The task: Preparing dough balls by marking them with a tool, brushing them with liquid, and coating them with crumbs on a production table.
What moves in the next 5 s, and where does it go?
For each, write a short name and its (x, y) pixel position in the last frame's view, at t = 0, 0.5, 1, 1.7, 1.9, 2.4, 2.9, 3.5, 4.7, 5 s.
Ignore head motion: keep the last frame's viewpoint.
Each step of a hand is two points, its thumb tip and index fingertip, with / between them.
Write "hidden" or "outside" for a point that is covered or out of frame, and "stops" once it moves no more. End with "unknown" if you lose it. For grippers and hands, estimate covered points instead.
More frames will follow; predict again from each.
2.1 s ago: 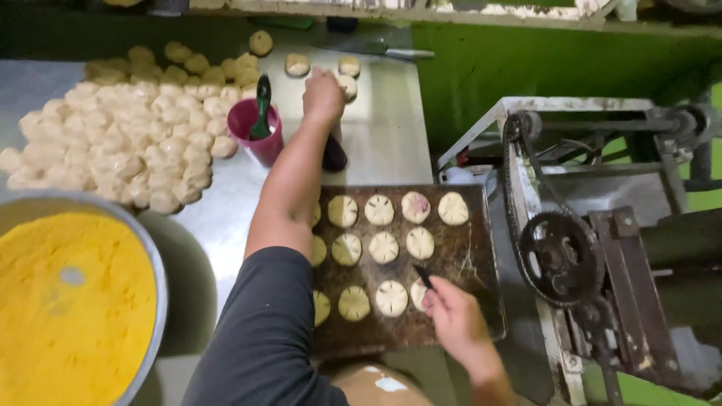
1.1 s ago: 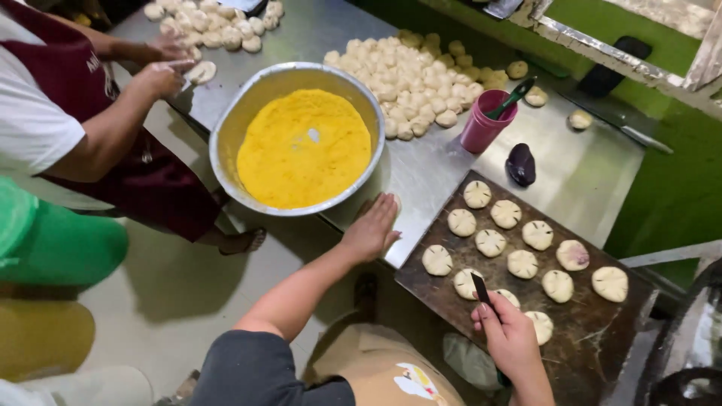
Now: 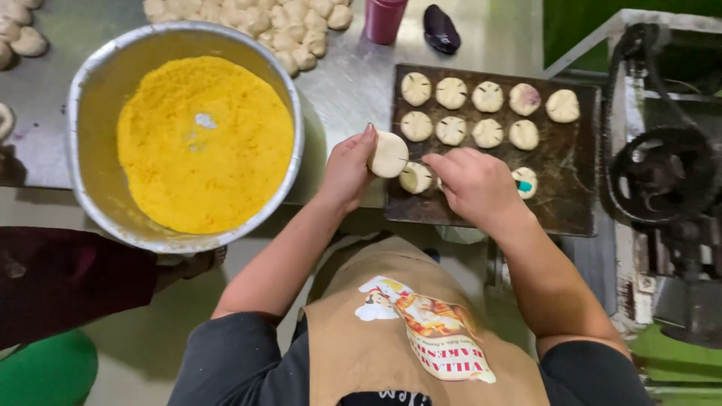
teal and black utility knife: (479, 178) (510, 180) (492, 188) (533, 207) (575, 183) (603, 230) (589, 208) (595, 207) (499, 208) (504, 208)
round dough piece: (387, 155) (430, 155) (458, 166) (413, 192) (437, 221) (535, 182) (586, 159) (554, 146) stops
round dough piece: outside outside outside outside outside outside outside outside (332, 153) (359, 158)
left hand: (372, 126)/(386, 141) (426, 143)/(415, 132) (462, 170)/(433, 164) (412, 196)/(414, 172) (436, 223)/(445, 203) (542, 178)/(521, 168) (589, 160)/(559, 151) outside (332, 149)/(311, 125) (360, 151)/(346, 139)
right hand: (442, 170)/(428, 160) (521, 192)/(515, 181) (502, 201)/(493, 190) (509, 201)/(487, 196) (507, 198)/(502, 200) (592, 225)/(579, 217) (593, 224)/(592, 208) (595, 220)/(596, 209) (507, 217)/(496, 211) (469, 205)/(458, 197)

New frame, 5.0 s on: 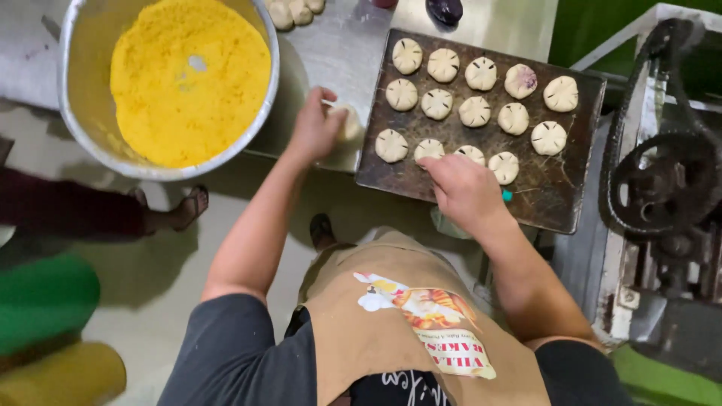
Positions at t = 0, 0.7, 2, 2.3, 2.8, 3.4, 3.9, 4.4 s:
teal and black utility knife: (468, 180) (388, 151) (441, 184) (442, 185) (518, 231) (544, 210) (322, 86) (307, 69)
pink plastic cup: (384, 3) (384, 3) (384, 3) (384, 3) (384, 3) (384, 3) (384, 3) outside
round dough piece: (345, 122) (347, 112) (350, 127) (351, 111) (476, 157) (540, 178) stops
left hand: (345, 113)/(333, 100) (347, 111)/(347, 102) (349, 124)/(345, 114) (347, 108)/(340, 99) (480, 163)/(488, 129) (537, 213)/(536, 185) (319, 114)/(314, 106) outside
right hand: (434, 173)/(425, 164) (378, 165)/(373, 151) (412, 174)/(392, 160) (412, 163)/(401, 143) (517, 244)/(517, 231) (574, 184)/(573, 175) (417, 76)/(416, 54) (437, 124)/(441, 101)

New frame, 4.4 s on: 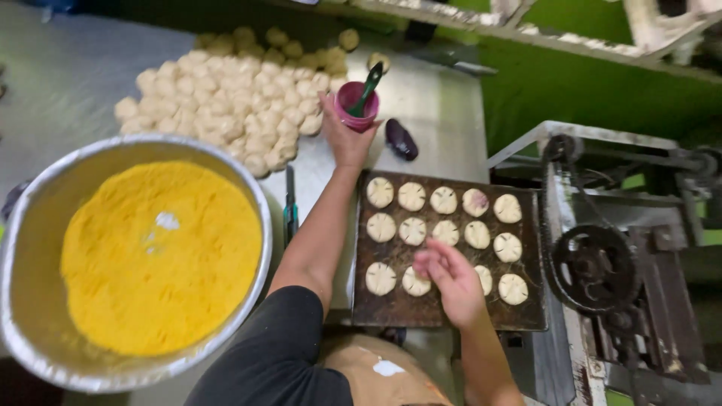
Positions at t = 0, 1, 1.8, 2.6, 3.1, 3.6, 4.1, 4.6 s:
pink plastic cup: (355, 107) (348, 347) (310, 311) (316, 317) (339, 331) (311, 287) (307, 289) (335, 298)
green-handled brush: (367, 89) outside (401, 328) (604, 315) (435, 252) (458, 224) (477, 202) (490, 199)
left hand: (379, 122)/(320, 91) (362, 391)/(322, 337) (326, 344)/(274, 295) (345, 343)/(296, 298) (372, 351)/(324, 311) (335, 320)/(293, 256) (322, 322)/(292, 251) (359, 325)/(316, 269)
right hand: (433, 264)/(431, 241) outside (451, 301)/(444, 299) (630, 309)/(630, 318) (427, 235)/(427, 232) (494, 250)/(506, 256) (509, 199)/(500, 201) (413, 208)/(412, 226)

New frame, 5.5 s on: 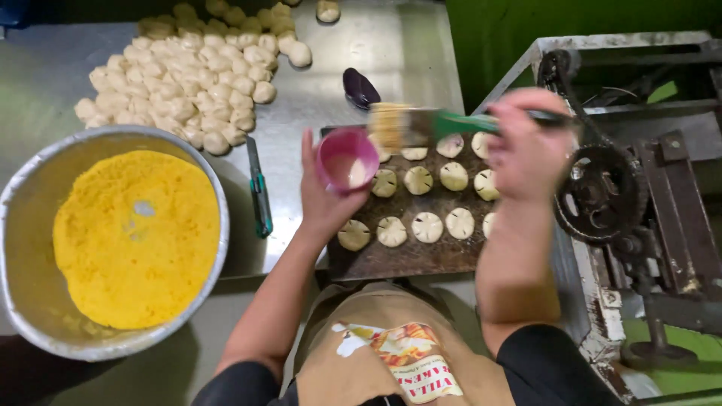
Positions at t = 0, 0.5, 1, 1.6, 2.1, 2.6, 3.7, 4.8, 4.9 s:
pink plastic cup: (346, 159) (301, 66) (297, 77) stops
green-handled brush: (457, 124) (311, 58) (303, 60) stops
round scored dough piece: (383, 146) (383, 146) (377, 145) (244, 207) (146, 247) (147, 188) (381, 146) stops
round scored dough piece: (483, 144) (483, 144) (485, 143) (300, 186) (161, 216) (209, 159) (489, 144) stops
round scored dough piece: (414, 151) (414, 151) (414, 151) (414, 151) (414, 151) (414, 151) (415, 135) (118, 229) (118, 202)
purple-stained scored dough piece: (450, 144) (450, 144) (450, 144) (450, 144) (450, 144) (450, 144) (443, 135) (155, 205) (128, 183)
left hand: (367, 187)/(303, 132) (327, 76)/(266, 53) (384, 141)/(370, 136) (233, 198)/(240, 189) (171, 254)/(162, 237) (150, 196)/(149, 176) (433, 127)/(435, 129) (156, 247)/(137, 227) (135, 224)/(118, 209)
right hand: (498, 101)/(504, 105) (503, 113)/(505, 115) (480, 138)/(490, 133) (317, 173)/(309, 164) (167, 244)/(181, 224) (227, 171)/(224, 144) (446, 144)/(451, 128) (132, 243)/(164, 209) (132, 218)/(134, 182)

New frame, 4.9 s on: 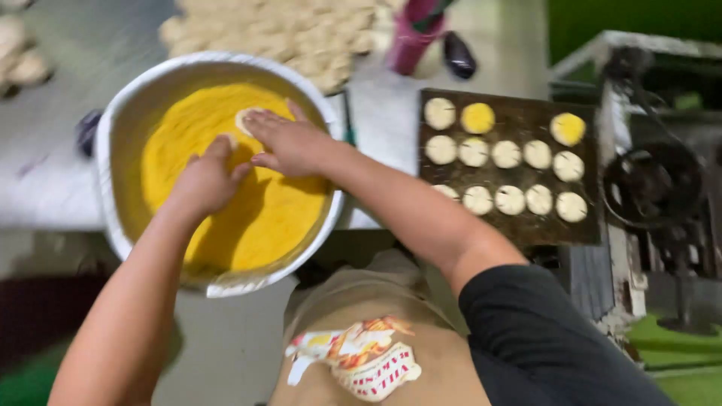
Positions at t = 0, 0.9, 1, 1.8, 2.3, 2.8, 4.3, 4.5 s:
round dough piece: (567, 166) (567, 166) (567, 166) (567, 166) (567, 166) (567, 166) (243, 148) (241, 155)
round scored dough piece: (226, 142) (510, 120) stops
purple-stained scored dough piece: (252, 122) (537, 119) stops
round scored dough piece: (507, 153) (507, 153) (511, 151) (224, 192) (340, 178) (459, 163) (512, 157) (512, 157)
round scored dough piece: (537, 155) (537, 155) (538, 151) (287, 136) (254, 176) (521, 139) (543, 162) (543, 162)
round scored dough piece: (474, 152) (474, 152) (474, 152) (474, 152) (474, 152) (474, 152) hidden (218, 213)
left hand: (250, 167)/(226, 149) (522, 114)/(530, 97) (516, 145)/(511, 141) (233, 206)/(226, 206) (270, 247)/(236, 213) (467, 170)/(466, 157) (251, 222)/(227, 205) (263, 230)/(239, 210)
right hand: (251, 161)/(247, 123) (548, 129)/(552, 128) (544, 148)/(549, 152) (297, 140)/(281, 130) (252, 214)/(253, 179) (514, 138)/(521, 122) (254, 167)/(236, 148) (238, 190)/(240, 161)

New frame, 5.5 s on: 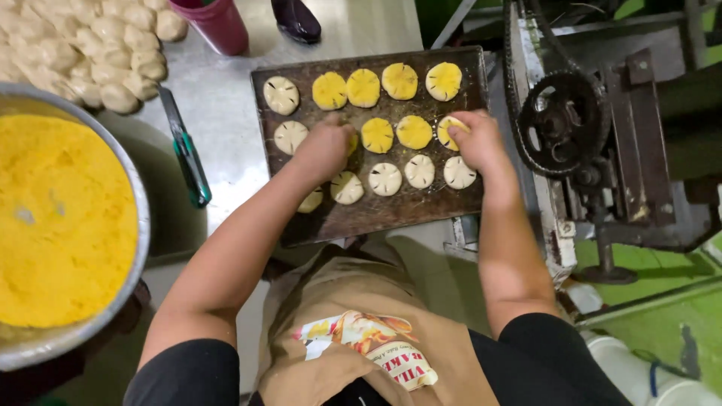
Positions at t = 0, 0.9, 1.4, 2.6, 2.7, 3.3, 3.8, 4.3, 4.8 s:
round dough piece: (459, 171) (437, 135) hidden (459, 175) (462, 172) stops
round scored dough piece: (420, 171) (419, 199) hidden (430, 186) (434, 182) (425, 176) (418, 170) stops
round scored dough piece: (385, 178) (385, 178) (385, 178) (385, 178) (385, 178) (376, 179) (43, 224) (47, 229) (343, 178)
round scored dough piece: (346, 187) (346, 187) (346, 187) (346, 187) (346, 187) (205, 215) (67, 242) (57, 244) (291, 189)
left hand: (350, 145)/(350, 140) (420, 204)/(413, 194) outside (431, 192)/(436, 174) (434, 184)/(432, 178) (355, 180)/(350, 179) (61, 263)/(61, 252) (90, 268)/(67, 244) (285, 193)/(285, 177)
right hand: (446, 133)/(448, 118) (449, 124)/(448, 113) (11, 155)/outside (455, 172)/(461, 160) (458, 169)/(464, 158) (382, 174)/(386, 161) (81, 216)/(61, 203) (67, 271)/(92, 235) (348, 173)/(348, 153)

